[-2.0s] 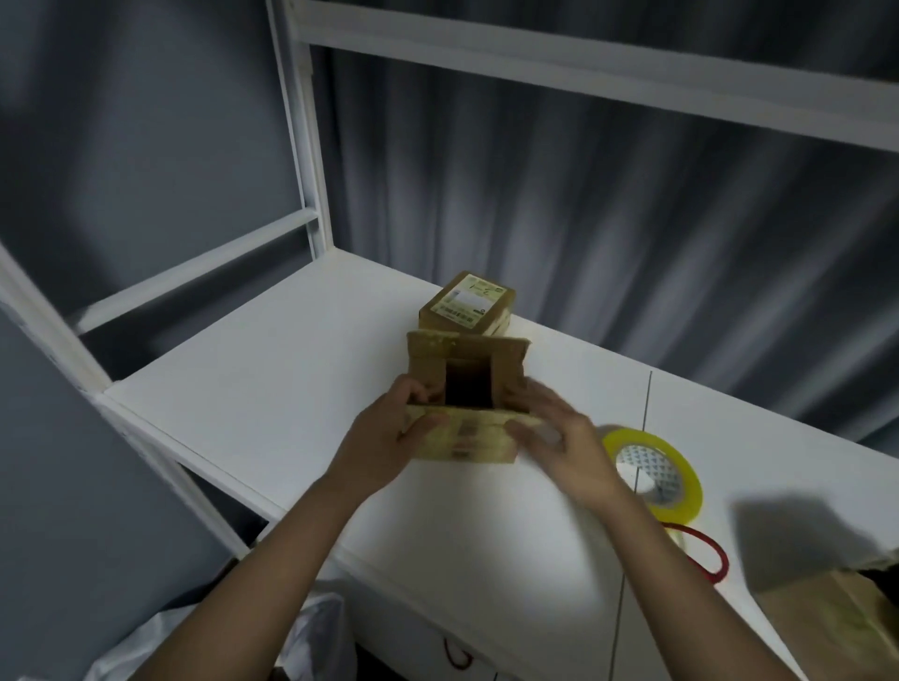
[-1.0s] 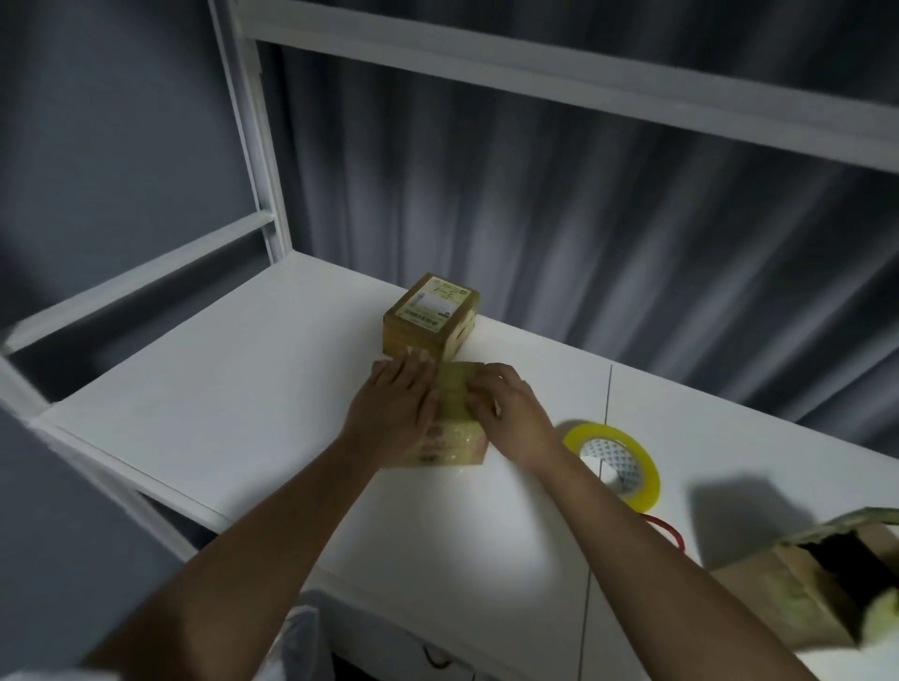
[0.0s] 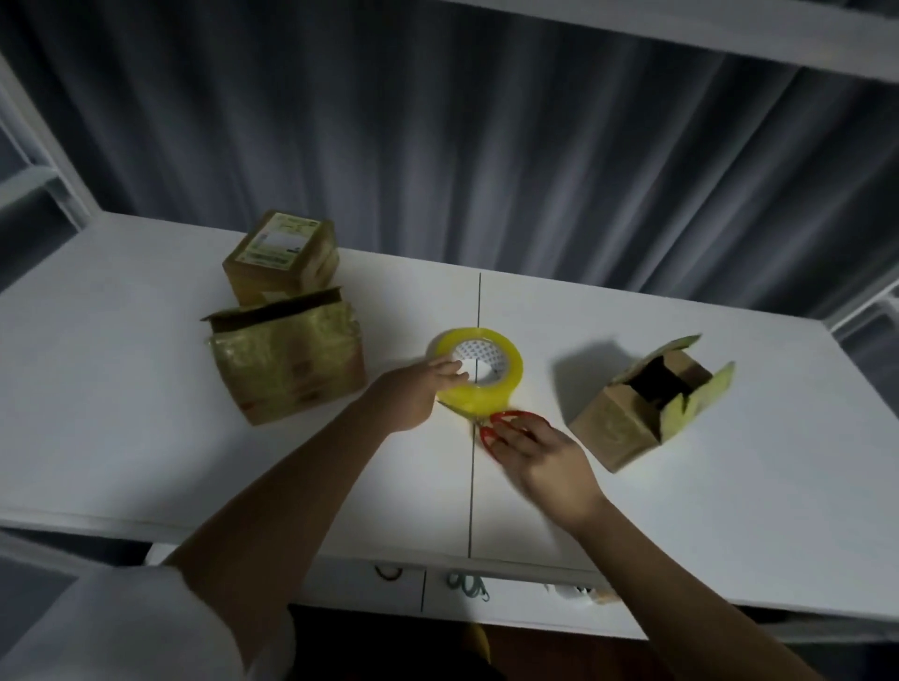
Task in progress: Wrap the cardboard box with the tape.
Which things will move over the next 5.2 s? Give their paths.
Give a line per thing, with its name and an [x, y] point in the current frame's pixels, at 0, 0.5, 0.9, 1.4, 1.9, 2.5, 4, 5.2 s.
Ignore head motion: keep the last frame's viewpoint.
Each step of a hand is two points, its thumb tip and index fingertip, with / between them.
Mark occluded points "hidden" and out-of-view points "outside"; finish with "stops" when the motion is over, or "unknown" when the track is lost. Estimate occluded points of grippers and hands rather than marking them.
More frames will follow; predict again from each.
cardboard box with yellowish taped flaps: [287, 357] [287, 357] [287, 357] [287, 357] [287, 357] [287, 357] [269, 355] [255, 357]
yellow roll of packing tape: [475, 369] [481, 371] [466, 379] [447, 363] [425, 297] [296, 244] [299, 261] [254, 281]
red-handled scissors: [503, 428] [511, 454] stops
left hand: [420, 386]/[462, 369] [446, 427]/[436, 378] [430, 333]/[429, 336] [373, 253]/[377, 255] [267, 275]/[263, 267] [142, 288]/[134, 262] [241, 331]/[144, 236] [176, 328]/[178, 320]
right hand: [501, 442]/[489, 434] [500, 433]/[494, 373] [466, 362]/[473, 364] [432, 294]/[441, 304] [376, 271]/[375, 265] [225, 216]/[233, 224] [230, 240]/[238, 242] [216, 235]/[262, 260]

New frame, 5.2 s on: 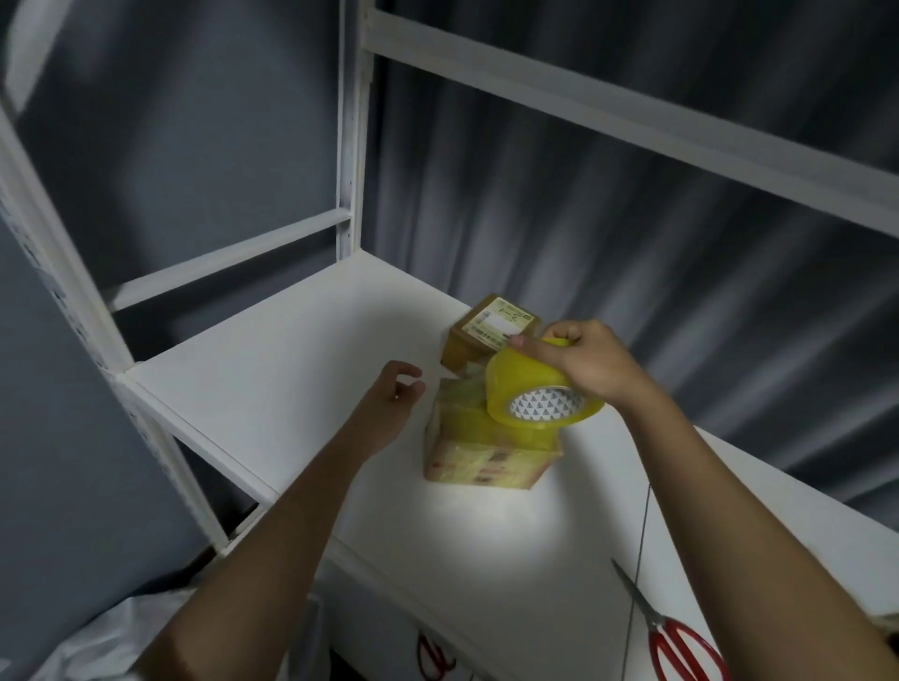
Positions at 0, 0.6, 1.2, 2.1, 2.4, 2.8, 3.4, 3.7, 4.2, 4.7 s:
cardboard box with yellowish taped flaps: [489, 441] [489, 441] [488, 445] [492, 444] [503, 442] [512, 437] [511, 431] [516, 434] stops
yellow roll of packing tape: [542, 389] [538, 390] [527, 393] [531, 386] [589, 397] [624, 440] [607, 453] [620, 457] [649, 415] [616, 456]
left hand: [419, 380]/[420, 372] [417, 389]/[419, 369] [424, 423]/[421, 392] [500, 430]/[473, 380] [496, 430]/[478, 384] [496, 430]/[488, 383] [538, 416]/[521, 373] [535, 425]/[524, 382] [519, 428]/[500, 409] [539, 413]/[512, 383]
right hand: [512, 333]/[532, 362] [504, 339]/[524, 361] [491, 339]/[510, 359] [509, 338]/[516, 353] [535, 344]/[562, 372] [552, 405]/[605, 417] [546, 408]/[584, 425] [592, 410]/[599, 438] [584, 378]/[622, 382] [567, 421]/[600, 426]

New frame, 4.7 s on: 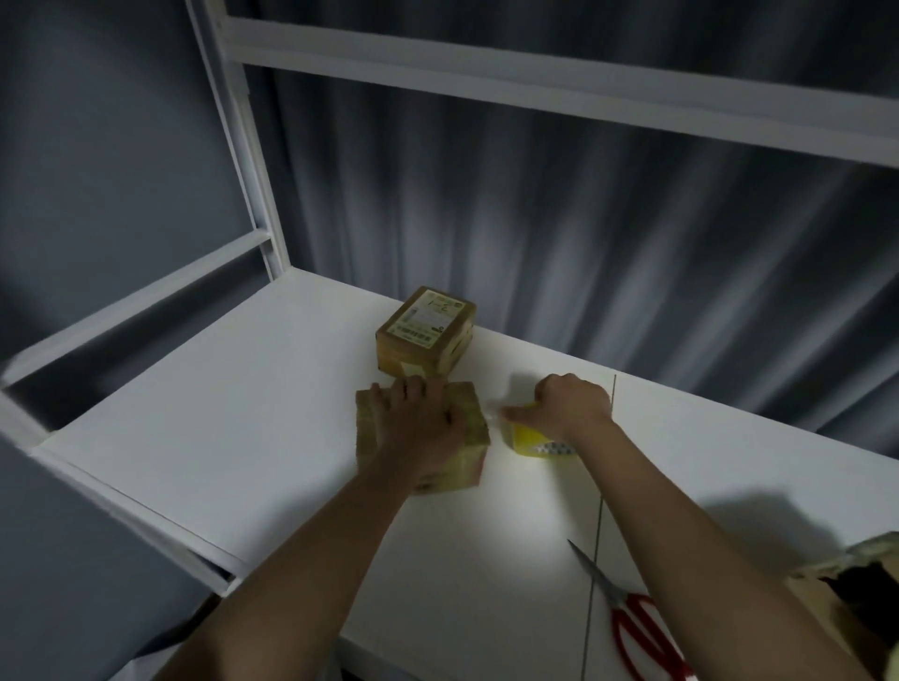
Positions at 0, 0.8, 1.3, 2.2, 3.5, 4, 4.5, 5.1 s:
cardboard box with yellowish taped flaps: [426, 435] [425, 451] [467, 414] [467, 424] [420, 450] [402, 453] [385, 506] [381, 465]
yellow roll of packing tape: [545, 433] [566, 479] [588, 482] [592, 491] stops
red-handled scissors: [632, 615] [632, 615] [632, 615] [644, 574] [553, 481] [573, 542] [597, 594] [597, 594]
left hand: [463, 403]/[437, 376] [478, 465]/[444, 403] [472, 441]/[458, 398] [496, 456]/[483, 372] [436, 490]/[442, 400] [424, 485]/[430, 396] [417, 507]/[423, 452] [410, 450]/[410, 417]
right hand: [499, 405]/[539, 401] [545, 466]/[590, 473] [552, 500]/[587, 495] [640, 582]/[669, 591] [564, 472]/[546, 425] [590, 517]/[582, 515] [503, 460]/[504, 465] [502, 439]/[490, 444]

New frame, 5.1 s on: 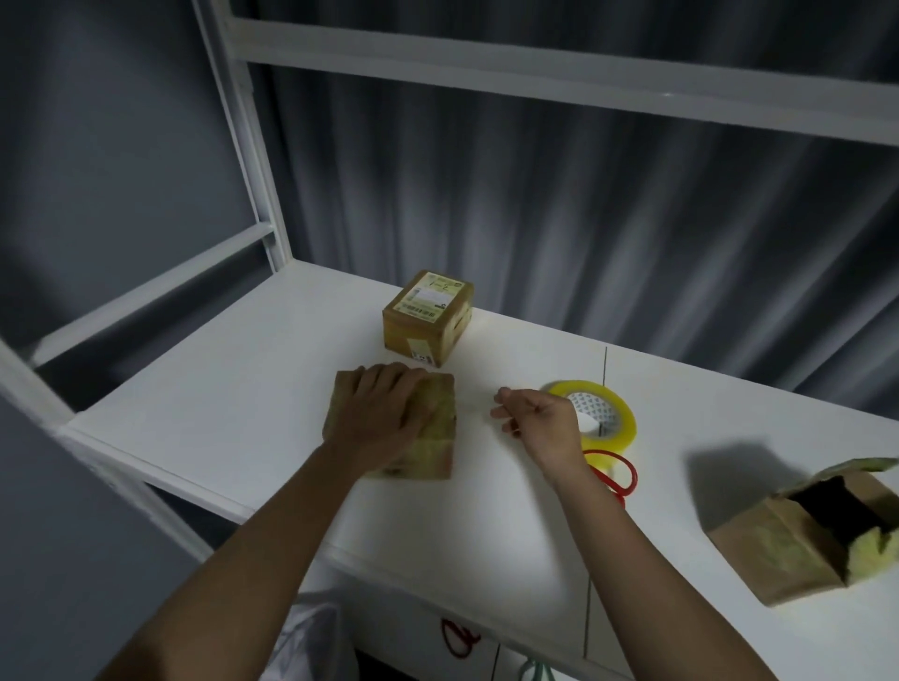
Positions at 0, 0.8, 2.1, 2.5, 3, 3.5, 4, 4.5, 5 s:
cardboard box with yellowish taped flaps: [396, 424] [396, 419] [396, 425] [466, 405] stops
yellow roll of packing tape: [590, 417] [590, 417] [590, 417] [590, 417] [600, 429] [606, 435] [616, 430] [661, 424] [625, 466]
red-handled scissors: [605, 473] [605, 473] [605, 473] [577, 480] [621, 501] [660, 559] [654, 545] stops
left hand: [424, 404]/[420, 380] [408, 390]/[420, 362] [416, 395]/[413, 369] [490, 399]/[509, 365] [560, 442]/[570, 425] [560, 441]/[590, 423] [597, 462]/[577, 429] [599, 402]/[590, 407] [515, 322]/[518, 339]
right hand: [506, 394]/[495, 399] [448, 399]/[443, 378] [460, 461]/[473, 415] [581, 526]/[588, 495] [642, 580]/[636, 509] [661, 618]/[675, 570] [603, 472]/[594, 425] [622, 455]/[630, 419] [573, 395]/[594, 396]

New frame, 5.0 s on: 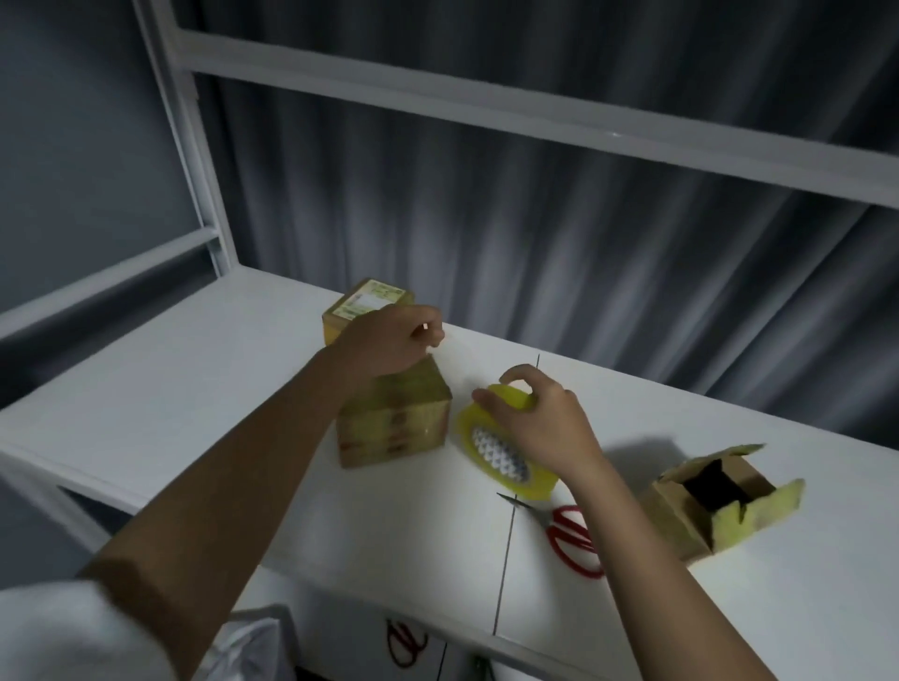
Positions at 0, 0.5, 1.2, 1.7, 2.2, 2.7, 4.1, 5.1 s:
cardboard box with yellowish taped flaps: [392, 411] [392, 411] [392, 411] [392, 411] [392, 411] [392, 411] [368, 415] [375, 444]
yellow roll of packing tape: [506, 444] [447, 454] [465, 393] [507, 399] [501, 416] [496, 425] [455, 415] [505, 394]
left hand: [430, 322]/[434, 337] [417, 331]/[416, 343] [384, 333]/[377, 343] [347, 330]/[345, 343] [356, 338]/[356, 351] [358, 358]/[360, 368] [406, 403]/[385, 342] [396, 424]/[368, 361]
right hand: [477, 387]/[500, 389] [416, 410]/[445, 385] [433, 375]/[458, 363] [452, 363]/[490, 372] [450, 373]/[483, 387] [443, 383]/[478, 398] [436, 384]/[455, 395] [444, 366]/[491, 374]

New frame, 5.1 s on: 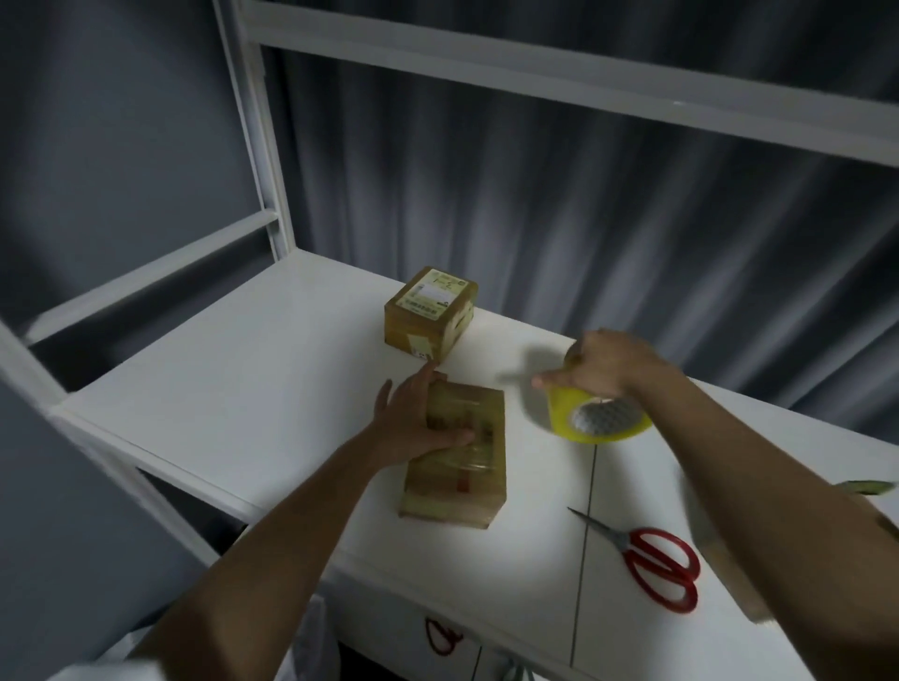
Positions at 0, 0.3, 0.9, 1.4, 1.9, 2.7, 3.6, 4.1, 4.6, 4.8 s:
cardboard box with yellowish taped flaps: [455, 454] [457, 451] [462, 454] [450, 438] [426, 444] [449, 444] [415, 441] [416, 440] stops
yellow roll of packing tape: [598, 409] [587, 426] [572, 433] [533, 357] [549, 376] [574, 429] [486, 360] [565, 426] [545, 441] [546, 441]
left hand: [475, 432]/[441, 360] [477, 429]/[448, 360] [508, 435]/[466, 372] [445, 401]/[432, 365] [470, 415]/[409, 356] [470, 415]/[438, 359] [420, 399]/[398, 358] [423, 400]/[398, 357] [404, 361]/[417, 364] [480, 414]/[432, 363]
right hand: [529, 373]/[576, 383] [521, 393]/[562, 396] [500, 402]/[542, 386] [491, 330]/[499, 317] [507, 334]/[544, 358] [520, 390]/[558, 381] [462, 311]/[465, 312] [509, 397]/[529, 396] [488, 409]/[513, 394] [489, 396]/[511, 392]

